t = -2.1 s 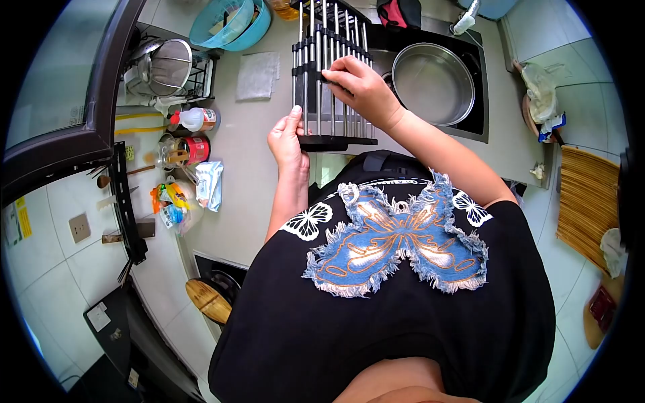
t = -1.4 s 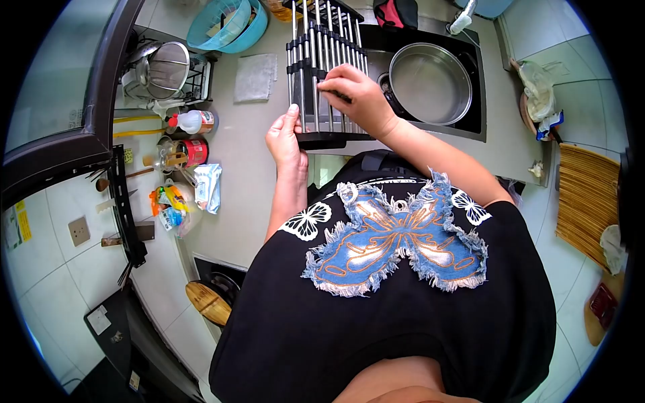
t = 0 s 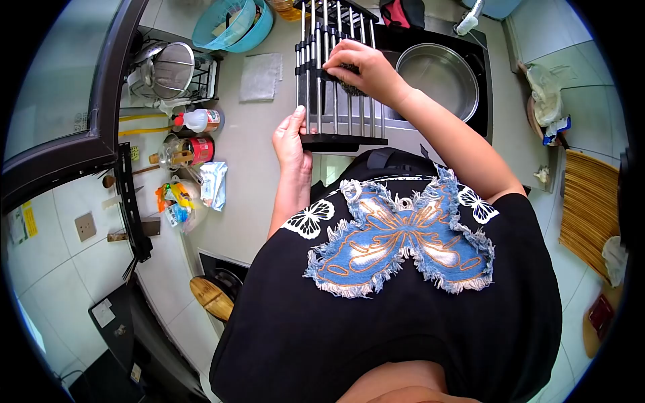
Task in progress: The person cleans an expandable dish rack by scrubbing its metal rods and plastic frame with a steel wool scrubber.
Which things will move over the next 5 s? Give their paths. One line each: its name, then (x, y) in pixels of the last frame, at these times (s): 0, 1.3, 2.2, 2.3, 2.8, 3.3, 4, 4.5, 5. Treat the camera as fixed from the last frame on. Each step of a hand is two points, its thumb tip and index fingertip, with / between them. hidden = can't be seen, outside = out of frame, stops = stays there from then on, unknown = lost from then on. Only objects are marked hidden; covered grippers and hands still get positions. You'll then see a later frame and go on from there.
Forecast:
steel and black plastic dish rack: (339, 71) (330, 66) (327, 59) (322, 60) (327, 67) (327, 64) (324, 68) (321, 75) (323, 73)
steel wool scrubber: (350, 79) hidden hidden hidden hidden hidden (389, 88) (380, 87) (384, 78)
left hand: (298, 108)/(301, 118) (288, 102)/(291, 113) (286, 96)/(288, 110) (285, 98)/(287, 111) (289, 104)/(291, 116) (288, 104)/(290, 117) (271, 118)/(278, 132) (277, 114)/(295, 110) (295, 119)/(296, 107)
right hand: (333, 69)/(332, 64) (326, 92)/(323, 85) (309, 91)/(313, 86) (314, 86)/(314, 81) (305, 79)/(307, 74) (308, 119)/(308, 115) (376, 63)/(374, 64) (359, 79)/(355, 73) (361, 78)/(361, 63)

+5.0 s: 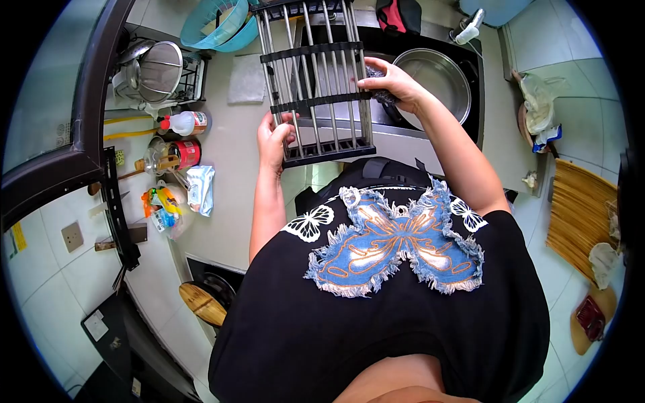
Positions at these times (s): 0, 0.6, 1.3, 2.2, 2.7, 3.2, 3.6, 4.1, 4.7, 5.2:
steel and black plastic dish rack: (317, 79) (290, 91) (310, 87) (302, 81) (299, 85) (296, 85) (293, 82) (288, 86) (299, 88) (295, 85)
steel wool scrubber: (381, 86) (385, 77) (338, 62) (347, 45) (337, 74) (333, 75) (330, 65) (334, 77) (342, 69) (343, 77)
left hand: (287, 126)/(288, 113) (268, 146)/(271, 131) (300, 137)/(279, 113) (295, 136)/(268, 112) (292, 141)/(272, 116) (292, 144)/(264, 118) (295, 143)/(264, 118) (288, 143)/(271, 121) (301, 149)/(270, 123) (298, 146)/(268, 120)
right hand: (358, 85)/(357, 69) (370, 65)/(379, 55) (325, 59)/(326, 51) (332, 44)/(333, 39) (326, 73)/(324, 69) (324, 70)/(325, 67) (322, 61)/(323, 57) (328, 76)/(329, 64) (330, 50)/(334, 45) (332, 59)/(336, 55)

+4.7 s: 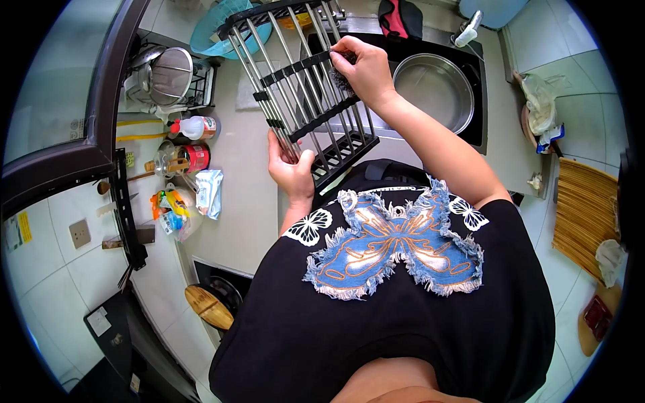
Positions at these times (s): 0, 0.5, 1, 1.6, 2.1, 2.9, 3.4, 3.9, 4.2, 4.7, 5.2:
steel and black plastic dish rack: (303, 93) (299, 90) (294, 86) (289, 82) (284, 91) (284, 94) (283, 90) (271, 88) (287, 89) (313, 86) (334, 82)
steel wool scrubber: (344, 74) (345, 82) (346, 82) outside outside outside outside outside outside (345, 68) (327, 51)
left hand: (306, 151)/(276, 127) (302, 148)/(274, 124) (297, 144)/(268, 119) (286, 139)/(257, 117) (283, 143)/(253, 127) (287, 146)/(256, 133) (285, 140)/(254, 129) (275, 143)/(241, 130) (280, 133)/(252, 120) (301, 134)/(285, 112) (323, 128)/(296, 106)
right hand: (332, 56)/(335, 51) (334, 65)/(338, 60) (331, 68)/(335, 61) outside outside outside outside outside outside (353, 60)/(345, 52) (331, 63)/(323, 39)

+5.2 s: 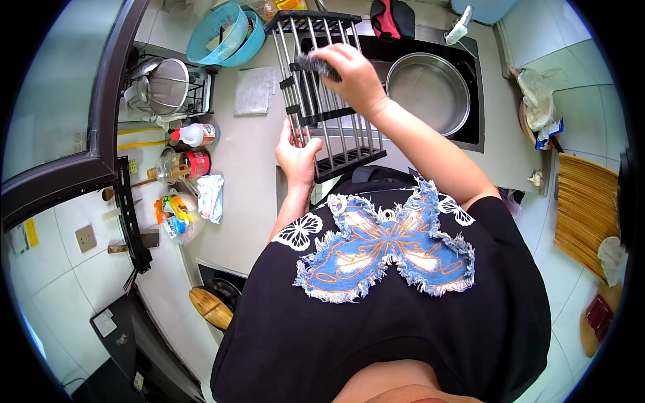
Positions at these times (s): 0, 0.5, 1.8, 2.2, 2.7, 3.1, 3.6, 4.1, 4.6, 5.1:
steel and black plastic dish rack: (328, 93) (326, 88) (317, 87) (311, 84) (305, 84) (305, 89) (304, 96) (300, 101) (303, 98) (300, 94)
steel wool scrubber: (319, 66) (310, 71) (312, 50) (303, 42) (288, 47) (324, 16) (331, 11) (329, 19) (353, 23) (314, 47)
left hand: (317, 140)/(292, 116) (314, 135)/(294, 111) (316, 131)/(290, 108) (309, 130)/(279, 105) (299, 137)/(267, 109) (299, 140)/(270, 113) (296, 145)/(266, 119) (294, 150)/(265, 124) (293, 150)/(266, 126) (290, 144)/(265, 119)
right hand: (324, 77)/(315, 55) (316, 79)/(304, 60) (314, 58)/(304, 41) (304, 48)/(293, 33) (299, 50)/(283, 39) (319, 23)/(318, 4) (326, 17)/outside (325, 27)/(327, 9) (349, 27)/(352, 15) (327, 45)/(311, 37)

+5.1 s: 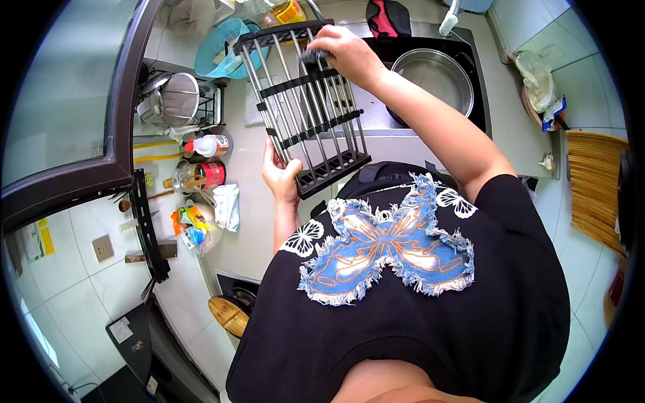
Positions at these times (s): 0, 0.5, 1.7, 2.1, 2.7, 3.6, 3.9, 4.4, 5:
steel and black plastic dish rack: (304, 107) (294, 102) (287, 94) (275, 90) (275, 81) (288, 64) (293, 57) (292, 62) (299, 69)
steel wool scrubber: (315, 57) (312, 71) (319, 72) (310, 96) (324, 93) (316, 89) (305, 100) (316, 93) (301, 80)
left hand: (296, 159)/(270, 133) (287, 159)/(264, 135) (283, 144)/(263, 123) (284, 137)/(265, 118) (296, 124)/(260, 109) (305, 107)/(274, 91) (306, 101)/(275, 86) (306, 106)/(271, 92) (308, 114)/(272, 87)
right hand: (329, 55)/(312, 47) (322, 70)/(304, 66) (325, 79)/(313, 65) (317, 99)/(299, 87) (334, 100)/(317, 95) (322, 93)/(307, 82) (318, 107)/(298, 99) (321, 97)/(307, 87) (311, 80)/(297, 74)

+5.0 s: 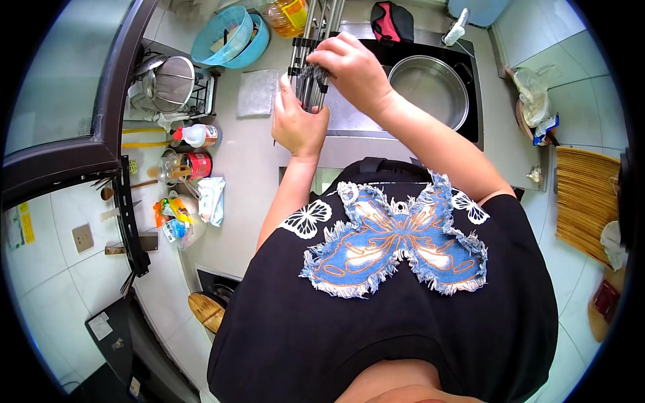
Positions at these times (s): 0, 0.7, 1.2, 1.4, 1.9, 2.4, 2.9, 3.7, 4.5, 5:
steel and black plastic dish rack: (312, 62) (320, 73) (330, 93) (328, 95) (321, 94) (326, 90) (333, 95) (320, 91) stops
steel wool scrubber: (316, 73) (332, 22) (362, 34) (369, 50) (389, 62) (347, 57) (347, 34) (335, 45) (336, 54) (351, 18)
left hand: (316, 109)/(284, 77) (317, 126)/(288, 93) (308, 148)/(297, 108) (304, 152)/(298, 113) (299, 151)/(286, 111) (316, 148)/(290, 109) (317, 143)/(291, 107) (304, 142)/(275, 108) (299, 145)/(273, 109) (299, 150)/(274, 112)
right hand: (326, 74)/(314, 66) (342, 24)/(331, 9) (370, 39)/(355, 23) (377, 53)/(365, 36) (396, 68)/(378, 50) (361, 61)/(352, 47) (353, 43)/(343, 24) (344, 48)/(331, 34) (344, 55)/(332, 43) (356, 26)/(347, 6)

